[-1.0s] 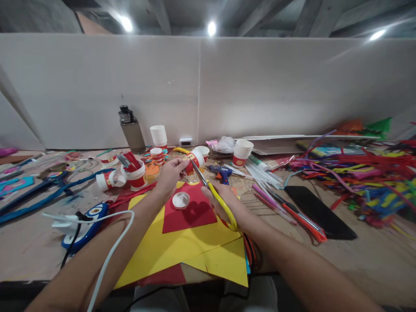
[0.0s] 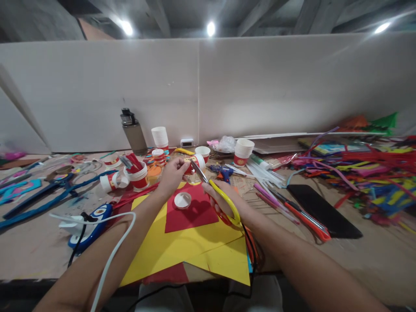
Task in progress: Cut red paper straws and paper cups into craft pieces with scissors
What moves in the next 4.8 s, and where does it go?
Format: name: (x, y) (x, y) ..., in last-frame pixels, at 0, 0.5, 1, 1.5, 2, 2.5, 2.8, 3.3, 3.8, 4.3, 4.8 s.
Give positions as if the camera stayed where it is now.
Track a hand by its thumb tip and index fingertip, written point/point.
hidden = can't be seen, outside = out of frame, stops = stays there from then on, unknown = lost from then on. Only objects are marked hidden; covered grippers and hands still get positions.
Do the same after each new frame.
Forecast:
scissors with yellow and red handles: (211, 185) (212, 182) (229, 169) (230, 172) (222, 178) (227, 175) (221, 177) (223, 178) (213, 184) stops
red paper cup ring: (187, 166) (184, 164) (200, 175) (206, 175) (208, 181) (207, 182) (203, 182) (196, 175) (183, 165) (187, 169) (185, 168)
cut paper cup top with white rim: (198, 163) (197, 179) stops
left hand: (192, 162)/(188, 166) (187, 160)/(185, 164) (198, 165)/(196, 170) (200, 168)/(202, 168) (211, 180)/(209, 182) (214, 186)/(210, 184) (208, 180)/(205, 180) (204, 173)/(196, 174) (189, 159)/(184, 158) (193, 163)/(186, 162) (193, 162)/(186, 163)
right hand: (201, 185)/(208, 195) (203, 182)/(208, 190) (214, 177)/(221, 167) (216, 180)/(222, 171) (211, 186)/(212, 178) (213, 182)/(215, 171) (208, 189)/(210, 175) (212, 180)/(212, 177) (207, 188)/(209, 186) (206, 189)/(209, 189) (207, 189)/(209, 191)

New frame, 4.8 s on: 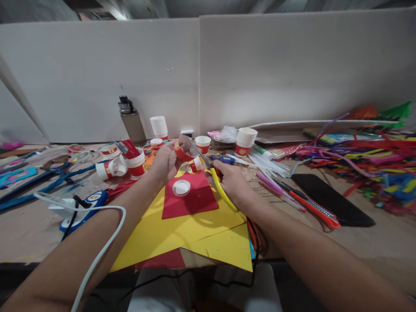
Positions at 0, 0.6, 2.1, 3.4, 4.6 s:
left hand: (192, 143)/(184, 145) (195, 146)/(189, 145) (189, 143)/(186, 145) (193, 149)/(190, 150) (194, 150)/(191, 151)
right hand: (207, 173)/(209, 176) (209, 173)/(204, 168) stops

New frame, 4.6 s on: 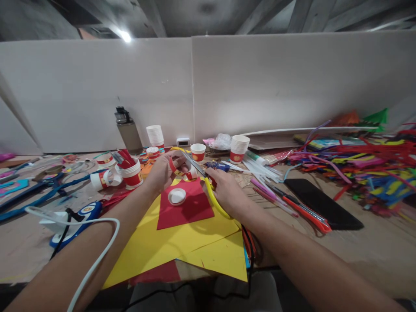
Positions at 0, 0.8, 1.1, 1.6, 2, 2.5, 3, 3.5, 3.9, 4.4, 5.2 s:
scissors with yellow and red handles: (206, 179) (206, 179) (206, 180) (205, 181) (204, 181) (202, 181) (205, 182) (204, 181) (206, 182) (210, 176) (220, 174)
red paper cup ring: (177, 163) (178, 162) (178, 163) (175, 162) (178, 166) (172, 161) (176, 165) (180, 167) (179, 167) (177, 159) (198, 171)
left hand: (188, 159)/(185, 160) (187, 158)/(181, 159) (188, 159)/(184, 159) (184, 155)/(182, 155) (187, 160)/(180, 163) (185, 157)/(183, 158) (188, 161)/(184, 162) (188, 160)/(186, 162) (188, 162)/(186, 165) (186, 159)/(182, 161) (198, 174)/(196, 173)
right hand: (203, 183)/(201, 177) (203, 183)/(201, 175) (203, 183)/(201, 177) (202, 185)/(200, 178) (203, 185)/(203, 179) (202, 184)/(199, 177) (205, 184)/(199, 176) (204, 184)/(203, 176) (203, 185)/(199, 174) (204, 180)/(205, 180) (205, 171)/(209, 166)

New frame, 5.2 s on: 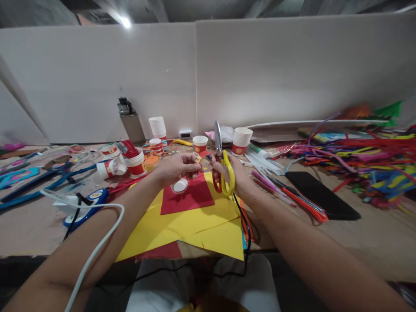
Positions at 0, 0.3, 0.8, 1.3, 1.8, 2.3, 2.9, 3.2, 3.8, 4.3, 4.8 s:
scissors with yellow and red handles: (222, 159) (214, 162) (215, 179) (214, 187) (193, 208) (193, 208) (193, 208) (193, 208) (193, 208) (208, 188) (216, 179)
red paper cup ring: (201, 161) (172, 144) (173, 144) (173, 145) (173, 145) (173, 148) (175, 150) (176, 151) (192, 156) (174, 151) (173, 150)
thin paper cup trimming: (193, 183) (193, 183) (193, 183) (193, 183) (193, 183) (187, 171) (138, 246) outside hidden hidden hidden
left hand: (201, 164)/(198, 163) (172, 138)/(171, 141) (176, 141)/(174, 145) (175, 142)/(173, 145) (177, 143)/(175, 147) (177, 144)/(176, 148) (178, 147)/(177, 151) (180, 148)/(178, 151) (196, 163)/(194, 163) (181, 148)/(180, 152) (176, 144)/(175, 147)
right hand: (208, 161)/(211, 157) (208, 163)/(209, 162) (214, 180)/(219, 175) (221, 186)/(228, 182) (200, 184)/(203, 179) (194, 178)/(193, 179) (141, 214)/(151, 213) outside (165, 261)/(158, 258) (212, 194)/(215, 191) (222, 192)/(223, 180)

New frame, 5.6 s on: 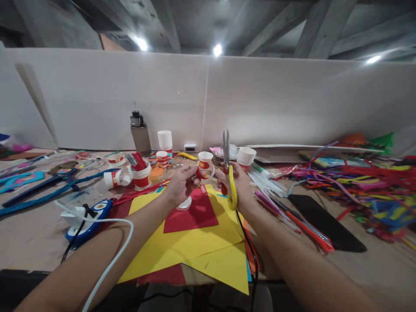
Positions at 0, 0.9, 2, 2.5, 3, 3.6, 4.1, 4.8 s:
scissors with yellow and red handles: (229, 170) (227, 177) (216, 183) (213, 184) stops
red paper cup ring: (205, 170) (219, 179) (189, 166) stops
left hand: (197, 166)/(198, 171) (208, 172)/(209, 181) (194, 161)/(188, 158) (192, 162)/(189, 161) (194, 161)/(191, 160) (196, 164)/(189, 165) (193, 159)/(189, 160) (195, 164)/(191, 167)
right hand: (217, 174)/(223, 164) (217, 181)/(218, 177) (209, 187)/(207, 179) (210, 189)/(204, 182) (210, 190)/(204, 185) stops

